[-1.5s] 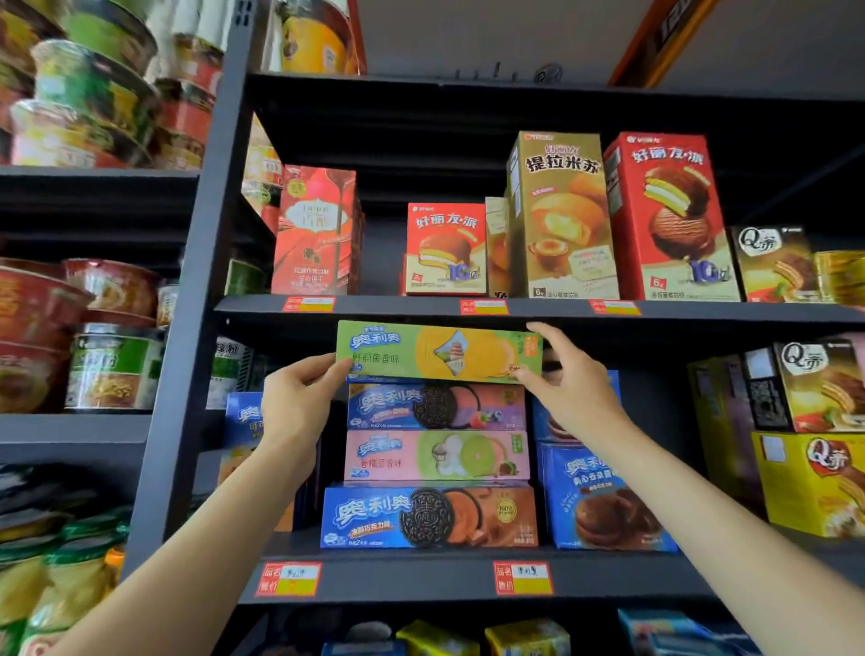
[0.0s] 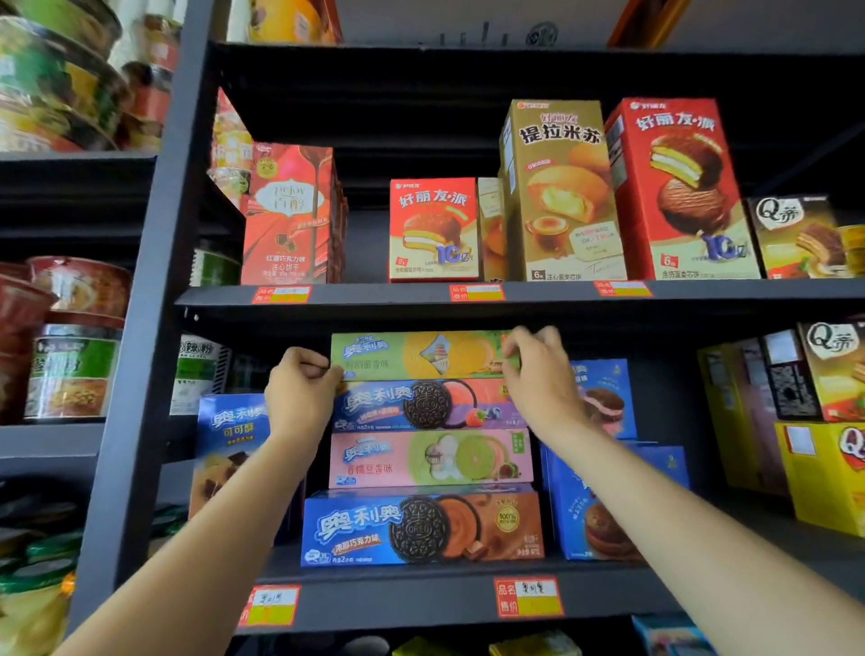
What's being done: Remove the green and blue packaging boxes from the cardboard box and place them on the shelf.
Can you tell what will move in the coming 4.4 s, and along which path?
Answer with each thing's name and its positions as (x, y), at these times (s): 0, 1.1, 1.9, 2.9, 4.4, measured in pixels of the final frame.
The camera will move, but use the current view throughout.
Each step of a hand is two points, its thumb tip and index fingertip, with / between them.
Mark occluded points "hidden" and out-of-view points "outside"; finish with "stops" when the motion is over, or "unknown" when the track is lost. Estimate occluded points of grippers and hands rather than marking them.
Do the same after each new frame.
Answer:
blue and brown long Oreo box: (422, 527) (422, 527) (414, 525) (429, 356) (430, 355)
left hand: (335, 366)/(328, 365) (381, 399)/(372, 398) (366, 544)/(383, 479) (354, 350)/(328, 342) (285, 500)/(295, 464)
right hand: (509, 357)/(507, 353) (454, 385)/(453, 384) (450, 545)/(453, 479) (512, 383)/(507, 352) (394, 488)/(385, 470)

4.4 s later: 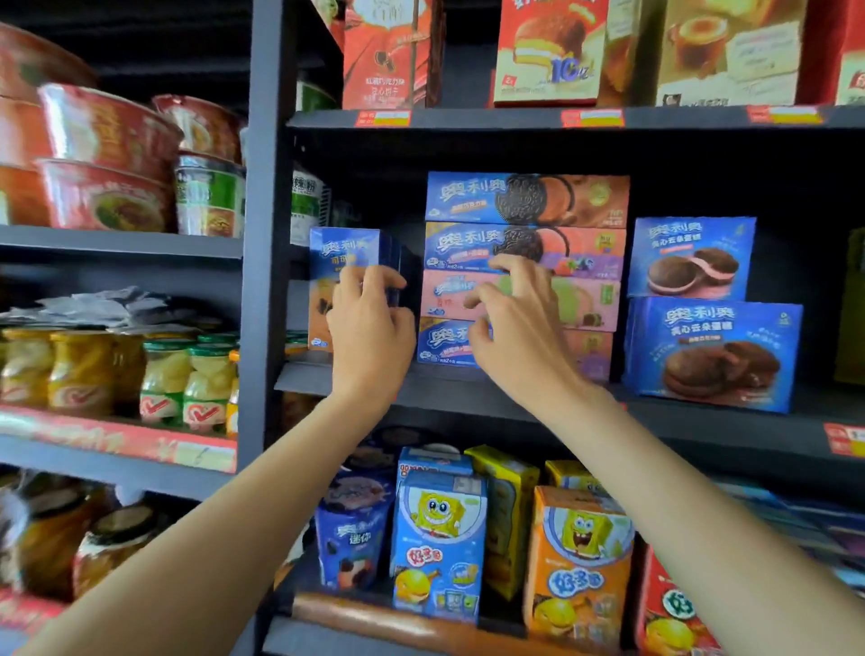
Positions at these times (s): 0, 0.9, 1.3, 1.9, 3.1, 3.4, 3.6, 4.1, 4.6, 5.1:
tall blue and pink Oreo box: hidden outside outside outside (319, 279) (365, 295) (349, 291) (336, 292) stops
right hand: (482, 312)/(474, 299) outside outside outside (309, 306)/(376, 245) (363, 303)/(400, 266) (361, 305)/(390, 251) (368, 315)/(377, 269) (458, 340)/(456, 284) (735, 272)/(764, 215)

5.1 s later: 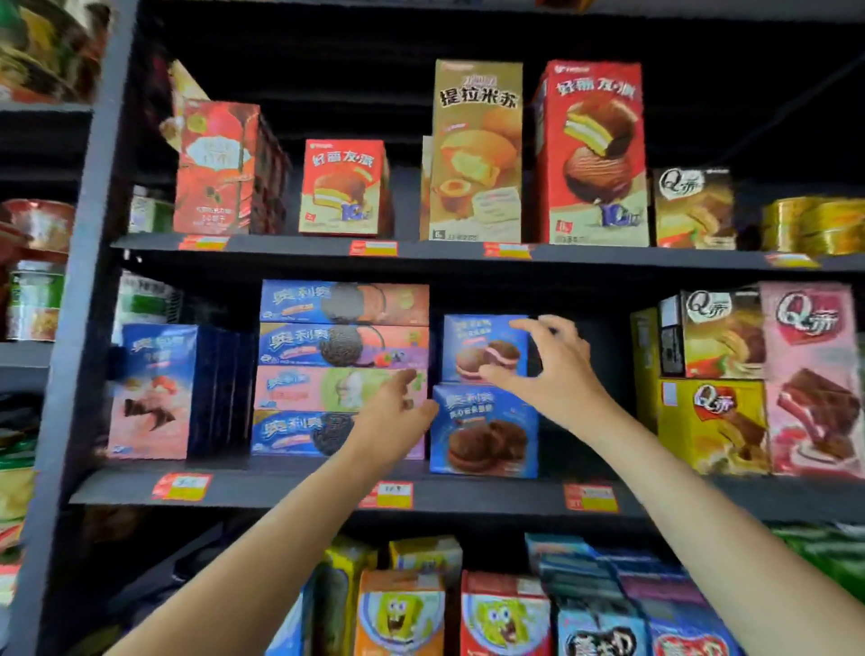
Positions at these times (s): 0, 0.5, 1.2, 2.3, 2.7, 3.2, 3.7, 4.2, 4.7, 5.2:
blue chocolate Oreo cake box: (484, 430) (497, 431) (603, 429) (599, 420) stops
blue strawberry Oreo cake box: (485, 348) (485, 348) (485, 348) (545, 327) (586, 350) (596, 348) stops
left hand: (425, 401)/(410, 368) (451, 421)/(452, 391) (490, 403)/(491, 368) (528, 346)/(510, 314) (572, 381)/(557, 338) (516, 398)/(480, 381) (520, 412)/(482, 382) (528, 383)/(494, 368) (507, 394)/(481, 384) (499, 397)/(482, 384)
right hand: (481, 368)/(507, 321) (499, 425)/(516, 383) (593, 431)/(599, 393) (552, 322)/(574, 279) (605, 346)/(601, 305) (561, 438)/(552, 337) (565, 409)/(543, 384) (547, 390)/(523, 374) (471, 357)/(478, 310) (452, 362)/(477, 316)

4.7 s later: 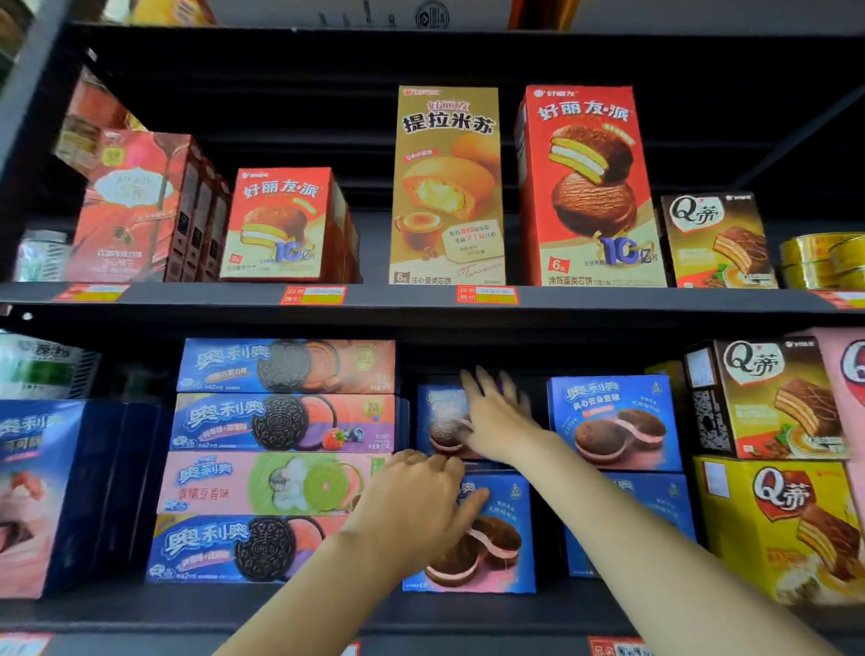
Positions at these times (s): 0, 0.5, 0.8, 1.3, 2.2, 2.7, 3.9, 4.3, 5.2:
blue chocolate Oreo cake box: (632, 521) (632, 521) (632, 521) (632, 521) (632, 521) (632, 521) (641, 528) (647, 532) (668, 537)
blue strawberry Oreo cake box: (615, 422) (615, 422) (615, 422) (615, 422) (615, 422) (615, 422) (625, 424) (632, 424) (647, 423)
blue strawberry Oreo cake box: (469, 533) (470, 534) (469, 535) (469, 531) (470, 531) (482, 529) stops
blue strawberry Oreo cake box: (457, 421) (459, 432) (459, 435) (460, 398) (462, 420) (477, 421) (485, 421) stops
left hand: (498, 487)/(465, 468) (486, 497)/(467, 467) (485, 500)/(465, 470) (467, 501)/(453, 481) (433, 498)/(422, 460) (444, 496)/(427, 457) (629, 480)/(567, 443) (640, 482)/(602, 464) (653, 490)/(613, 467)
right hand: (455, 428)/(462, 368) (428, 437)/(461, 376) (441, 443)/(465, 391) (444, 362)/(473, 348) (524, 452)/(515, 406) (532, 462)/(527, 430) (670, 523)/(675, 442) (669, 520)/(683, 449) (704, 525)/(702, 458)

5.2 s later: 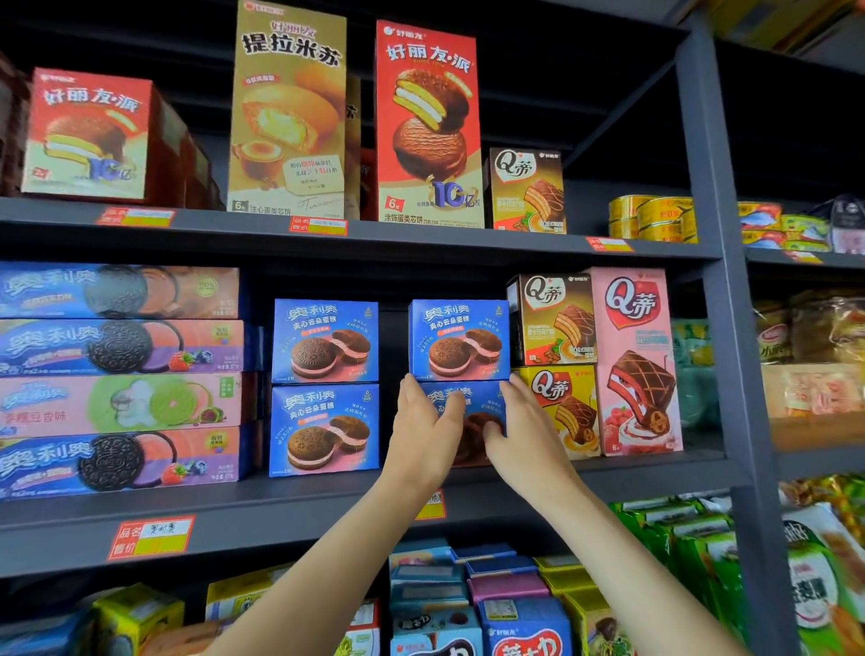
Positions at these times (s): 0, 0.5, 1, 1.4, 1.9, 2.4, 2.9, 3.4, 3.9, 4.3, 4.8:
left hand: (455, 389)/(434, 376) (455, 386)/(431, 367) (329, 396)/(304, 351) (306, 396)/(275, 359) (280, 390)/(286, 374) (290, 392)/(287, 367) (411, 384)/(401, 334) (442, 406)/(422, 365) (439, 410)/(413, 379) (432, 397)/(403, 350) (551, 373)/(520, 345)
right hand: (486, 411)/(497, 365) (494, 409)/(501, 367) (376, 413)/(380, 361) (363, 410)/(379, 355) (372, 409)/(383, 361) (378, 405)/(384, 360) (492, 390)/(496, 345) (501, 406)/(507, 363) (501, 399)/(504, 362) (499, 394)/(499, 354) (604, 378)/(596, 343)

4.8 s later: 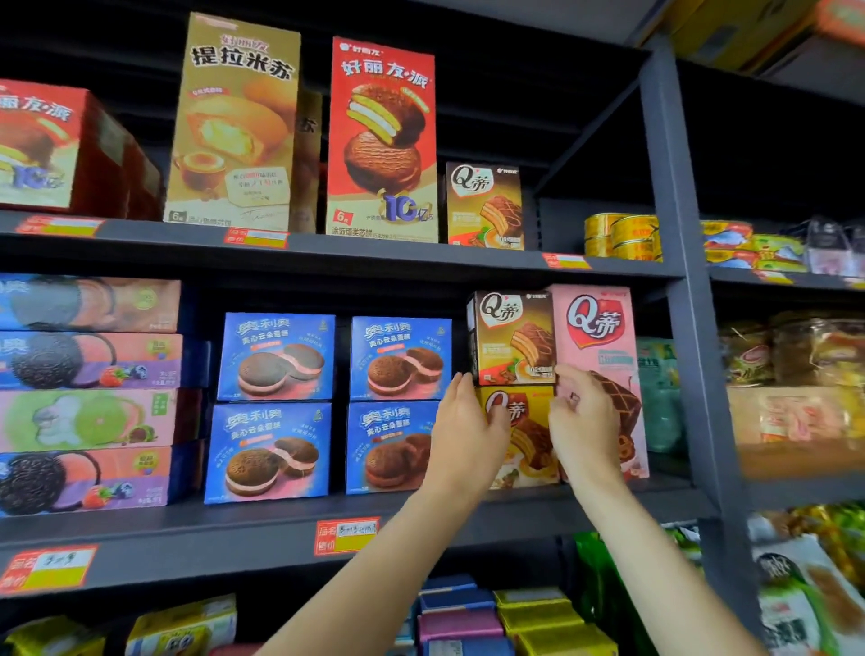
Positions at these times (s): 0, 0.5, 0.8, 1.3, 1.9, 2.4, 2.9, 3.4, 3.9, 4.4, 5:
blue and brown long Oreo box: (61, 303) (61, 303) (61, 303) (61, 303) (61, 303) (61, 303) (51, 300) (46, 299) (62, 301) (35, 299) (34, 299)
blue and purple long Oreo box: (57, 361) (57, 361) (57, 361) (57, 361) (57, 361) (57, 361) (48, 359) (30, 359) (44, 359) (23, 357) (23, 358)
pink and green long Oreo box: (54, 419) (54, 419) (54, 419) (54, 419) (54, 419) (63, 419) (63, 417) (37, 419) (48, 421) (39, 418) (37, 419)
blue and purple long Oreo box: (43, 483) (43, 483) (43, 483) (43, 483) (43, 483) (37, 483) (25, 485) (8, 488) stops
left hand: (502, 394)/(474, 364) (516, 401)/(508, 381) (501, 395)/(490, 376) (499, 399)/(486, 376) (187, 399)/(193, 350) outside outside outside outside outside outside
right hand: (561, 400)/(555, 363) (549, 397)/(541, 368) (537, 395)/(532, 364) (532, 399)/(528, 364) (283, 396)/(264, 360) (106, 459)/(172, 388) (115, 465)/(176, 390) (123, 385)/(180, 321) (124, 371)/(157, 323) (107, 439)/(158, 374) (83, 468)/(160, 389)

